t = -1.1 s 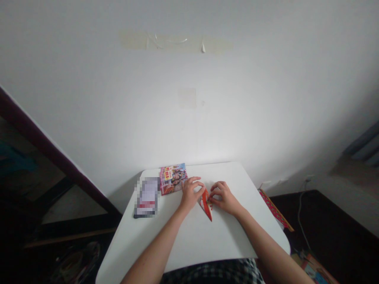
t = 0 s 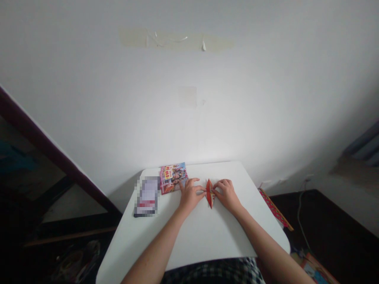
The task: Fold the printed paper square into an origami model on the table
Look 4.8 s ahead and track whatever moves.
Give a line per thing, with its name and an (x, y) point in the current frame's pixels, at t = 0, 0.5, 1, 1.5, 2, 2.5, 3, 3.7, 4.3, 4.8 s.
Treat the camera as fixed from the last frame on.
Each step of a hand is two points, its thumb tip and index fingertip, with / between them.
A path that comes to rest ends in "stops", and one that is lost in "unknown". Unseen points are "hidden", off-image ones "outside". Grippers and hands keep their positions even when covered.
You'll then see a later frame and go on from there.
left hand: (205, 194)/(206, 192) (206, 193)/(205, 193) (206, 191)/(205, 192) (207, 192)/(205, 193) (207, 192)/(205, 192) (206, 192)/(206, 190) (206, 192)/(207, 190) (205, 194)/(207, 191) (206, 197)/(206, 193) (208, 203)/(206, 194)
right hand: (213, 191)/(213, 189) (213, 191)/(212, 190) (213, 191)/(212, 189) (211, 191)/(213, 190) (211, 191)/(212, 189) (213, 191)/(211, 189) (214, 190)/(211, 189) (214, 192)/(211, 189) (214, 195)/(212, 190) (214, 202)/(212, 190)

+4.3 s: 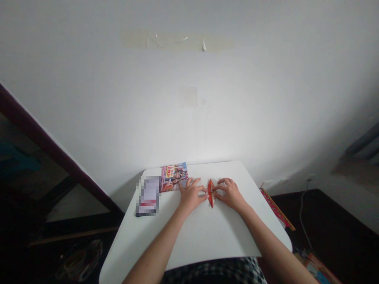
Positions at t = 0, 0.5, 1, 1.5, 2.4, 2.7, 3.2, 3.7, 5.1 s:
left hand: (208, 197)/(207, 193) (210, 203)/(207, 194) (211, 206)/(207, 193) (211, 208)/(207, 193) (213, 213)/(207, 193) (213, 212)/(208, 192) (209, 203)/(209, 188) (206, 194)/(207, 189) (210, 197)/(209, 187)
right hand: (215, 194)/(213, 190) (215, 201)/(213, 190) (214, 207)/(212, 189) (214, 209)/(212, 189) (216, 194)/(213, 188) stops

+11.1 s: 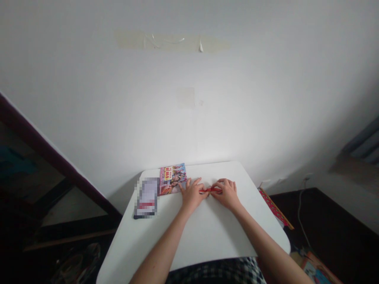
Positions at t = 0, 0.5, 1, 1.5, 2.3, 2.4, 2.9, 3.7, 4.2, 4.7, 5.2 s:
left hand: (208, 193)/(206, 193) (206, 194)/(205, 193) (205, 194)/(205, 192) (205, 194)/(205, 192) (207, 193)/(205, 193) (208, 193)/(205, 192) (205, 194)/(206, 192) (207, 194)/(209, 186) (207, 193)/(207, 185) (205, 194)/(206, 185) (204, 193)/(204, 186)

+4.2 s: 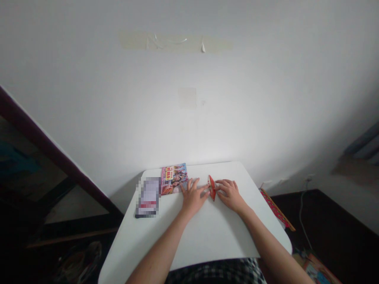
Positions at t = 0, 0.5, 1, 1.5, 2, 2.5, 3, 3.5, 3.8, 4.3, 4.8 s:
right hand: (219, 193)/(214, 190) (219, 193)/(212, 187) (218, 196)/(210, 191) (215, 192)/(208, 187) (214, 193)/(209, 189) (211, 193)/(208, 191) (212, 188)/(210, 190) stops

